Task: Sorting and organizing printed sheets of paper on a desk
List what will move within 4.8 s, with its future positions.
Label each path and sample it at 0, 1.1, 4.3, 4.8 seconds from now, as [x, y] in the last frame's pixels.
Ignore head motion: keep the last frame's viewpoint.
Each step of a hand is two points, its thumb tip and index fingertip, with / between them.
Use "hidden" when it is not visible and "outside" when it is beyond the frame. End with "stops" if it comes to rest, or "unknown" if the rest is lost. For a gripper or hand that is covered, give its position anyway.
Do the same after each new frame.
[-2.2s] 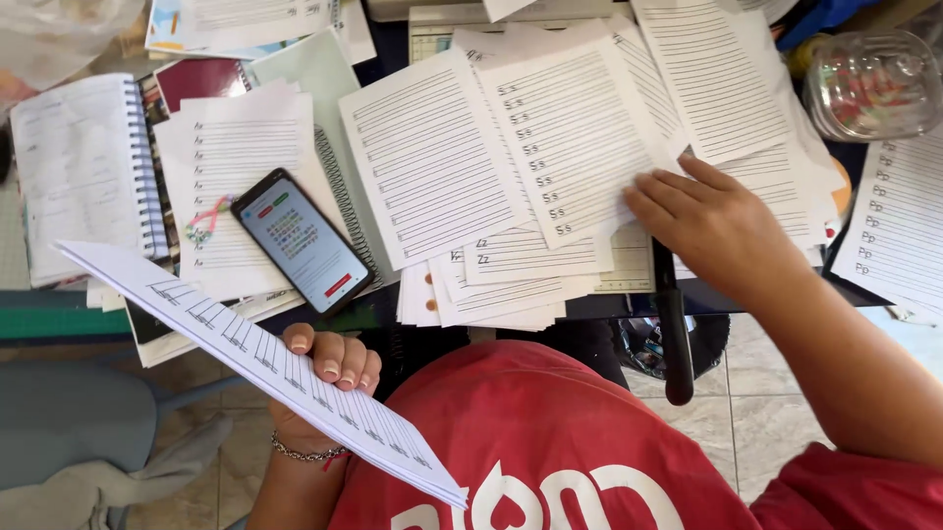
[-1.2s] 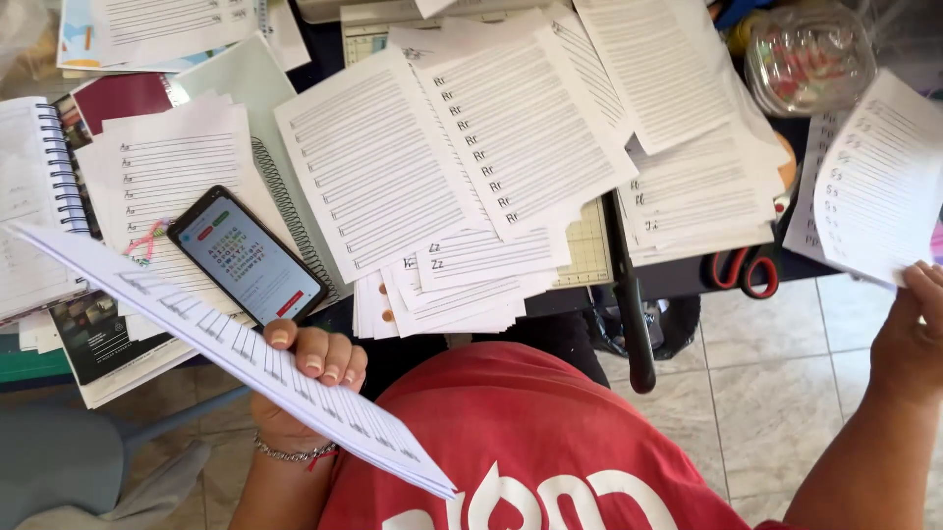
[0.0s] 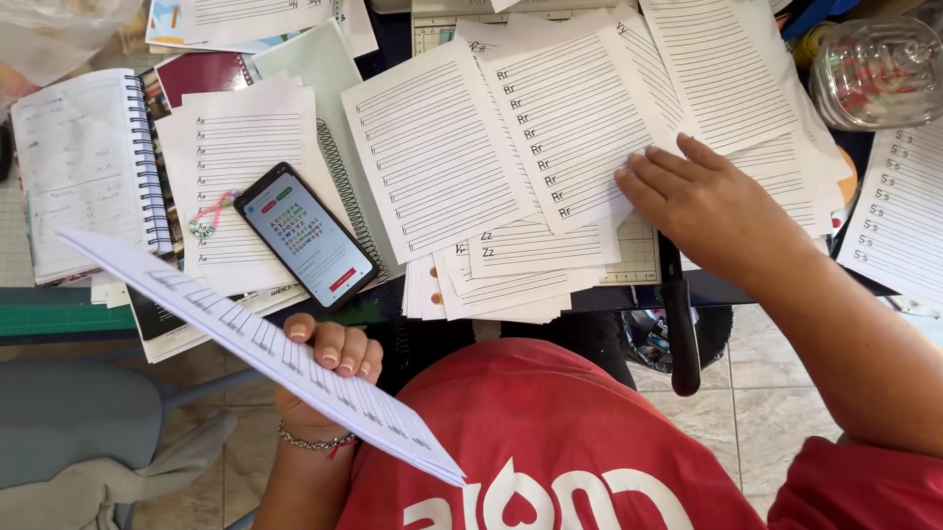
stack of handwriting worksheets: [265, 350] [324, 311] [331, 322] [318, 325]
Rr worksheet: [578, 130] [912, 196] hidden hidden
left hand: [303, 367]/[300, 343] [361, 333]/[352, 313] [363, 339]/[358, 320] [350, 347]/[351, 323]
right hand: [665, 201]/[622, 179] [941, 299]/[924, 284] outside/[941, 303] [927, 320]/[902, 284]

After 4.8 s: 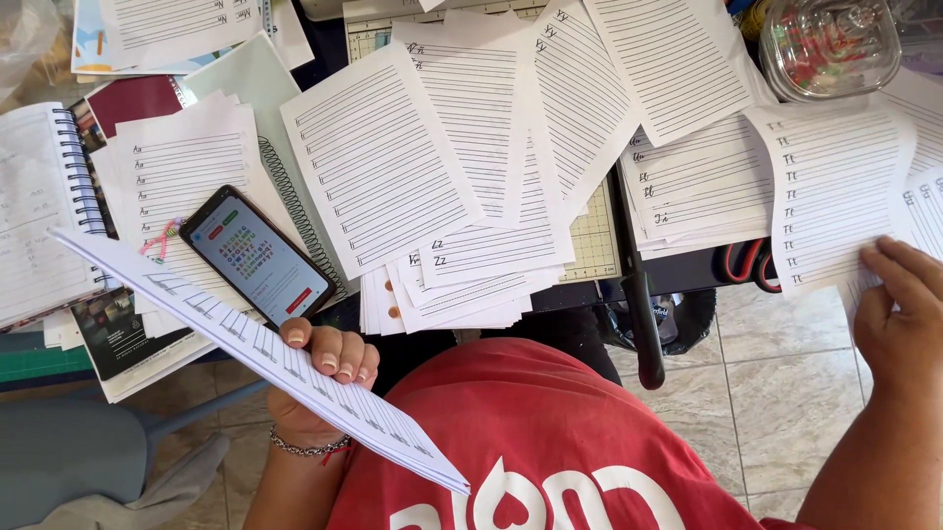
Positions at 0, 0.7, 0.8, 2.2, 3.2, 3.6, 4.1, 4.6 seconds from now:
stack of handwriting worksheets: [262, 353] [248, 373] [244, 376] [248, 381] [277, 363] [305, 274] [330, 249] [317, 257]
print Tt worksheet: [832, 194] [816, 200] [815, 196] [786, 181] stops
Yy worksheet: [582, 103] [582, 103] [582, 103] [840, 55] [876, 208] stops
left hand: [299, 372]/[298, 347] [264, 353]/[274, 357] [270, 357]/[274, 361] [281, 391]/[270, 371] [297, 345]/[311, 348] [331, 321]/[323, 270] [345, 306]/[323, 260] [336, 313]/[317, 264]
right hand: [895, 286]/[868, 252] [849, 219]/outside [836, 203]/outside [900, 100]/[878, 177] [894, 232]/outside [703, 255]/[677, 181] [700, 253]/[670, 188] [693, 241]/[662, 215]

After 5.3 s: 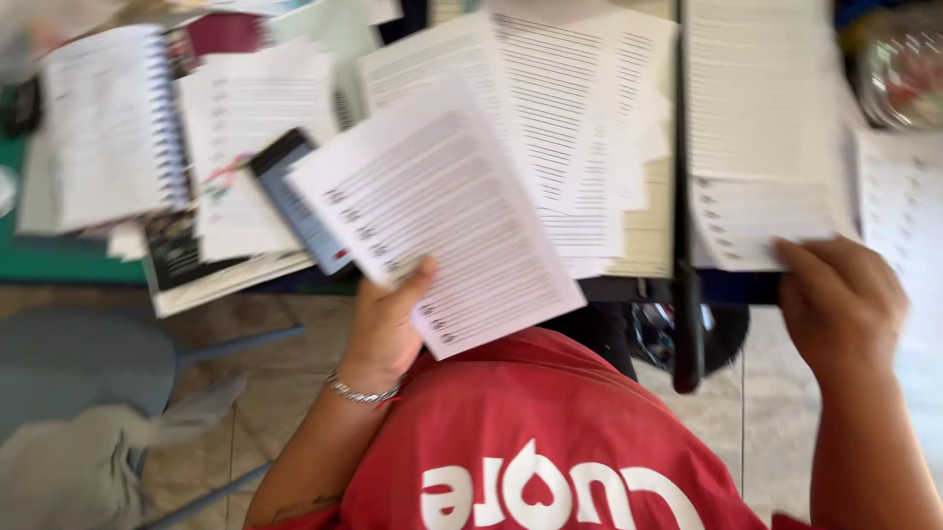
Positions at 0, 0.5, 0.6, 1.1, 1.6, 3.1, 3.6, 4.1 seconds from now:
stack of handwriting worksheets: [439, 218] [418, 211] [386, 209] [389, 201] [361, 199] [236, 187] [279, 194] [294, 192]
cursive Oo worksheet: [763, 224] [829, 193] [862, 201] [612, 191] [607, 188] hidden hidden hidden
left hand: [433, 266]/[427, 229] [412, 262]/[407, 227] [383, 259]/[378, 236] [386, 255]/[386, 224] [368, 254]/[357, 217] [263, 244]/[239, 194] [292, 238]/[270, 187] [303, 237]/[290, 188]
right hand: [804, 259]/[780, 248] [885, 244]/[890, 234] [912, 248]/[925, 238] [671, 266]/[636, 257] [632, 292]/[605, 263] [736, 219]/[720, 190] [746, 259]/[748, 197] [767, 258]/[736, 226]

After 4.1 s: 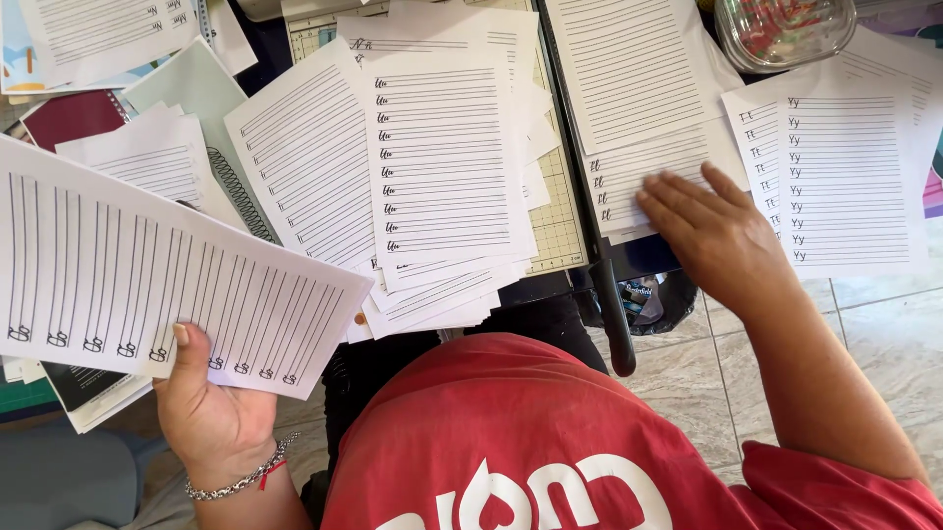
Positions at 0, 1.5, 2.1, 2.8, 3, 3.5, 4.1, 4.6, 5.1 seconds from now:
stack of handwriting worksheets: [169, 280] [242, 253] [298, 244] [172, 254] [166, 257] [168, 263] [177, 262] [161, 269] [110, 285]
cursive Tt worksheet: [648, 180] [426, 180] stops
cursive Ii worksheet: hidden hidden hidden [651, 184] [658, 178] [661, 171] [668, 172] [658, 183] [727, 195]
left hand: [188, 326]/[168, 273] [270, 309]/[232, 267] [311, 295]/[289, 254] [213, 321]/[178, 274] [199, 323]/[173, 275] [203, 326]/[177, 279] [209, 324]/[180, 281] [191, 331]/[156, 283] [155, 350]/[120, 299]
right hand: [674, 219]/[637, 196] [626, 178]/[630, 126] [635, 154]/[652, 89] [638, 191]/[627, 154] [644, 212]/[640, 163] [631, 241]/[640, 165] [675, 233]/[641, 208] [672, 245]/[628, 234] [871, 262]/[841, 263]

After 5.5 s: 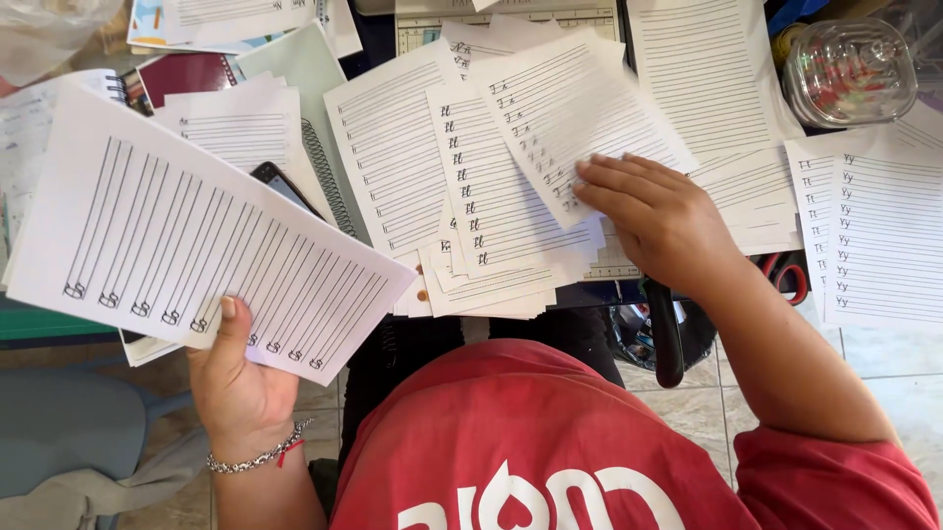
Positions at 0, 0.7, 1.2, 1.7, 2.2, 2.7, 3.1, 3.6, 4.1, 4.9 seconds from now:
stack of handwriting worksheets: [203, 236] [252, 216] [269, 215] [265, 220] [259, 225] [254, 224] [228, 227] [220, 230] [267, 213] [282, 218]
cursive Kk worksheet: hidden hidden [714, 179] [707, 228] [770, 135] [773, 81] [512, 164] [470, 177] [480, 177] [480, 177]
cursive Jj worksheet: hidden hidden hidden hidden [726, 177] [726, 177] [726, 177] [726, 177] [726, 177] [753, 229]
blank lined sheet: [700, 77] [700, 77] [711, 103] [712, 134] [730, 73] [722, 87] [715, 100] stops
left hand: [235, 299]/[204, 249] [271, 269]/[236, 217] [286, 267]/[251, 214] [286, 276]/[252, 220] [282, 283]/[249, 232] [277, 283]/[252, 228] [260, 291]/[231, 246] [248, 292]/[236, 259] [284, 270]/[257, 216] [301, 267]/[262, 212]
right hand: [612, 200]/[578, 189] [689, 236]/[708, 172] [680, 248]/[694, 195] [714, 255]/[694, 234] [830, 184]/[836, 182] [847, 113]/[862, 120] [543, 229]/[535, 217] [523, 258]/[475, 241] [700, 235]/[711, 181] [724, 319]/[710, 253]

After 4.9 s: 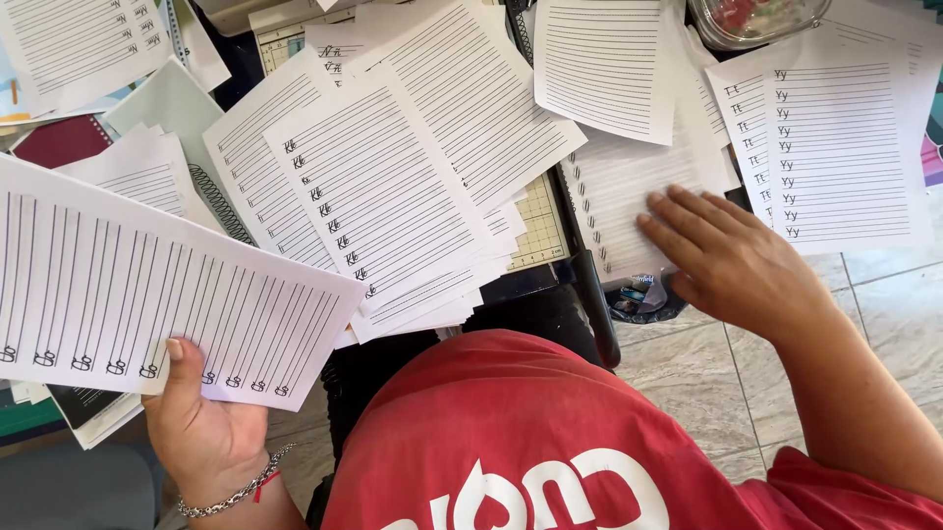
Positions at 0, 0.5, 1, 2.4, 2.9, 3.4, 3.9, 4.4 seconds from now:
stack of handwriting worksheets: [155, 291] [141, 304] [73, 349] [132, 317] [86, 337] [213, 262] [236, 262] [188, 263]
cursive Jj worksheet: [641, 199] [747, 130] [329, 215] [424, 307] stops
cursive Pp worksheet: [595, 209] [595, 209] [595, 209] hidden [354, 191] [331, 216] stops
left hand: [182, 339]/[137, 288] [167, 351]/[117, 307] [119, 396]/[69, 348] [151, 361]/[102, 317] [132, 384]/[82, 339] [235, 313]/[218, 273] [255, 303]/[236, 269] [228, 314]/[199, 270]
right hand: [669, 278]/[637, 215] [813, 203]/[840, 159] [431, 287]/[397, 234] unknown

